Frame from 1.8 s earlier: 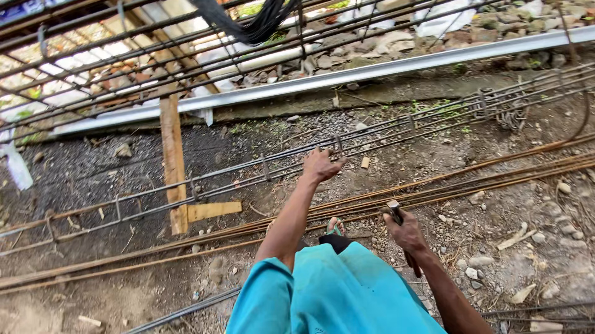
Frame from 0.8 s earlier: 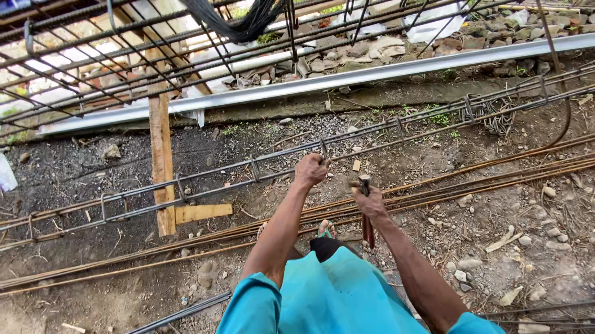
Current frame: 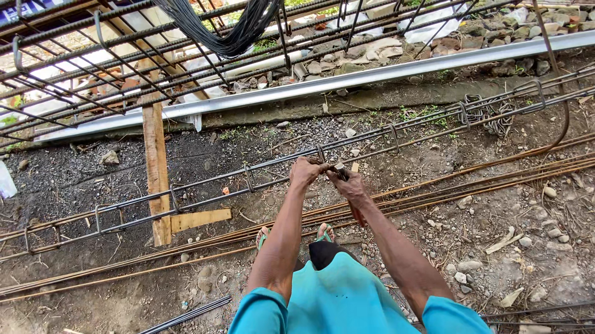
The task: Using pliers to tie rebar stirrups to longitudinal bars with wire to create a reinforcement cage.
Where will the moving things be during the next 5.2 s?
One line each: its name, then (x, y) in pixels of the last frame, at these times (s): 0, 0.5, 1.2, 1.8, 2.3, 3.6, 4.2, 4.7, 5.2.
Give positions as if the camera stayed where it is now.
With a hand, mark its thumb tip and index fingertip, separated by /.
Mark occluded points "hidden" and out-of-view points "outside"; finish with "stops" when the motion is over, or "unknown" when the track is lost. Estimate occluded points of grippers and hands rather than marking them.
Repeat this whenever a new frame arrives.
red-handled pliers: (351, 191) (342, 192) (338, 191) (337, 192) (335, 185) (347, 225) (341, 211) stops
short piece of tie wire: (325, 167) (323, 167) (324, 169) (324, 173) (324, 177) (322, 174) (322, 178) hidden hidden
left hand: (327, 165)/(323, 169) (324, 165)/(322, 167) (327, 169)/(324, 170) (324, 167)/(322, 168) (324, 174)/(325, 177) (328, 185)/(320, 175) (317, 188)/(319, 186) (347, 176)/(344, 190) (348, 183)/(345, 194)
right hand: (328, 175)/(330, 178) (322, 170)/(324, 171) (324, 170)/(328, 175) (325, 178)/(326, 175) (319, 176)/(327, 174) (322, 204)/(336, 201) (328, 198)/(327, 193) (328, 215)/(333, 219) (331, 233)/(345, 226)

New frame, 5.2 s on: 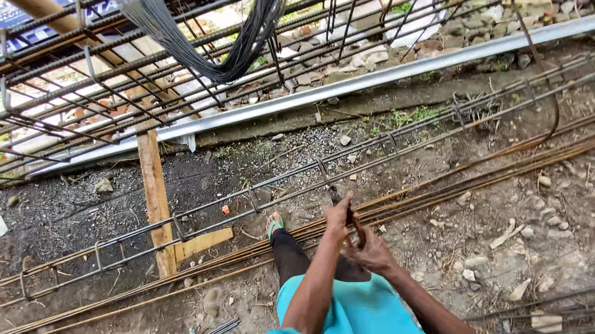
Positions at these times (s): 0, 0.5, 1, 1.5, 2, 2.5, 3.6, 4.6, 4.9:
red-handled pliers: (347, 219) (347, 228) (375, 225) (377, 216) (416, 204) (349, 198) (359, 180) (350, 167) (337, 164)
short piece of tie wire: hidden hidden hidden hidden (350, 208) (321, 178) (312, 158) (318, 165) (317, 158)
left hand: (353, 193)/(352, 204) (352, 202)/(350, 206) (364, 199)/(364, 198) (359, 202)/(359, 203) (352, 206)/(359, 207) (314, 178)/(325, 180) (315, 158)/(317, 164) (311, 168)/(313, 175) (316, 156)/(316, 162)
right hand: (342, 246)/(355, 238) (337, 244)/(341, 250) (365, 239)/(360, 224) (367, 225)/(361, 216) (392, 219)/(387, 215) (336, 204)/(332, 198) (343, 166)/(342, 170) (337, 168)/(343, 159) (327, 164)/(333, 158)

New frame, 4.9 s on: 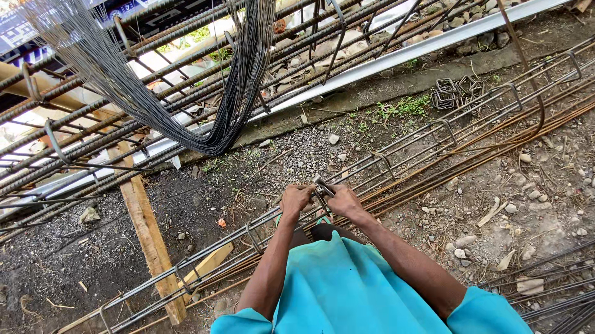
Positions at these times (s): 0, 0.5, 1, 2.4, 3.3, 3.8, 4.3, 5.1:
red-handled pliers: (336, 195) (337, 192) (338, 204) (344, 200) (338, 199) (336, 185) (325, 185) (368, 183)
left hand: (313, 187)/(313, 192) (307, 187)/(309, 191) (319, 182)/(320, 184) (320, 186)/(314, 186) (317, 185)/(311, 172) (313, 195)/(314, 194) (310, 199)/(312, 199) (314, 195)/(314, 196)
right hand: (326, 198)/(330, 187) (328, 193)/(332, 187) (323, 197)/(320, 195) (326, 191)/(323, 195) (319, 208)/(323, 202) (315, 189)/(324, 182) (314, 194)/(316, 195) (370, 192)/(349, 174)

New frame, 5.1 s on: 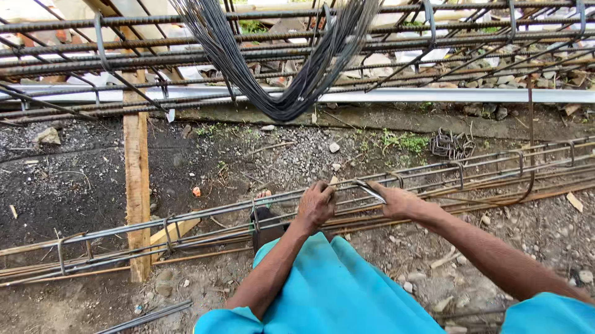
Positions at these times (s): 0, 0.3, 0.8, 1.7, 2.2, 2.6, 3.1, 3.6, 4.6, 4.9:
red-handled pliers: (387, 199) (388, 194) (379, 187) (370, 177) (381, 189) (369, 175) (367, 173) (375, 175) (378, 275) (341, 285)
left hand: (335, 193)/(333, 194) (327, 186)/(328, 192) (327, 184)/(330, 188) (331, 183)/(331, 185) (364, 207)/(360, 180) (370, 196)/(358, 168) (360, 186)/(355, 169) (376, 183)/(368, 173) (361, 272)/(367, 265) (336, 291)/(336, 288)
right hand: (387, 207)/(369, 184) (386, 198)/(371, 196) (373, 205)/(365, 197) (367, 185)/(363, 179) (367, 206)/(375, 200) (386, 166)/(371, 160) (401, 176)/(372, 160) (399, 172)/(392, 165) (369, 287)/(378, 295) (345, 297)/(343, 288)

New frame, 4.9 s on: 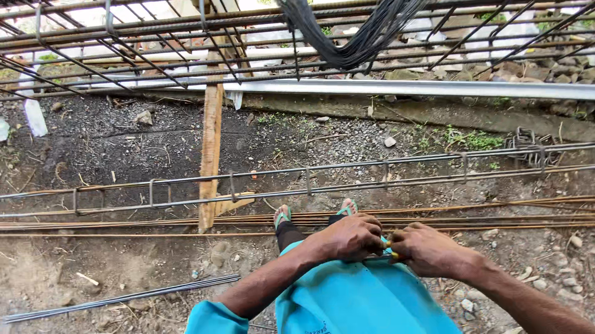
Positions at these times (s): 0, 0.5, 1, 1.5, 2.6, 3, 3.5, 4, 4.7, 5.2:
red-handled pliers: (389, 250) (301, 279) (302, 247) (302, 280) (357, 316) (353, 262) (326, 219) (324, 217) (318, 210) (318, 211)
short piece of tie wire: hidden (271, 263) (182, 312) outside (273, 307) (286, 264) (298, 224) (308, 193) (314, 190) (314, 188)
left hand: (384, 253)/(384, 250) (289, 262)/(289, 267) (217, 283)/(226, 279) (282, 301)/(282, 304) (294, 298)/(297, 300) (312, 207)/(299, 187) (306, 198)/(300, 192) (302, 179)/(300, 182) (311, 196)/(312, 194) (311, 190)/(306, 184)
right hand: (392, 262)/(391, 255) (296, 280)/(282, 273) (320, 258)/(307, 244) (295, 292)/(287, 261) (342, 317)/(337, 323) (340, 246)/(337, 241) (323, 202)/(323, 197) (314, 200)/(314, 196) (310, 191)/(312, 193) (319, 194)/(320, 194)

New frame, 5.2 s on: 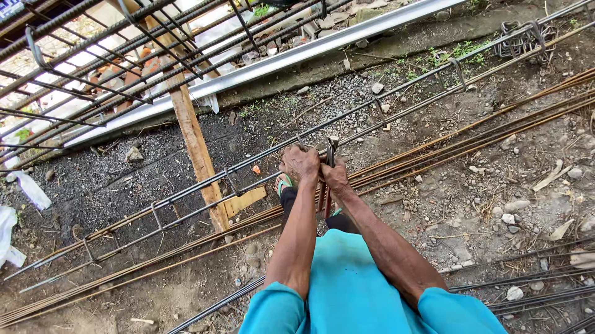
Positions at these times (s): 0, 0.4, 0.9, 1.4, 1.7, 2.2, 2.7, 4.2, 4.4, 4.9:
red-handled pliers: (327, 176) (327, 169) (317, 171) (309, 196) (326, 182) (334, 219) (326, 201) (333, 202) (333, 204) (360, 188)
short piece of tie wire: (313, 153) (312, 151) (311, 155) (310, 160) (309, 162) (307, 164) (305, 166) hidden hidden hidden
left hand: (311, 156)/(304, 152) (309, 150)/(301, 170) (306, 158)/(306, 161) (311, 156)/(308, 163) (309, 157)/(307, 164) (305, 168)/(301, 164) (303, 176)/(303, 183) (338, 170)/(335, 180) (338, 174)/(334, 182) (347, 166)/(343, 154)
right hand: (322, 159)/(323, 159) (323, 153)/(316, 152) (303, 170)/(313, 167) (302, 178)/(301, 179) (318, 165)/(320, 166) (322, 202)/(323, 202) (321, 201)/(317, 191) (331, 223)/(333, 225) (327, 220)/(336, 227) (356, 205)/(354, 207)

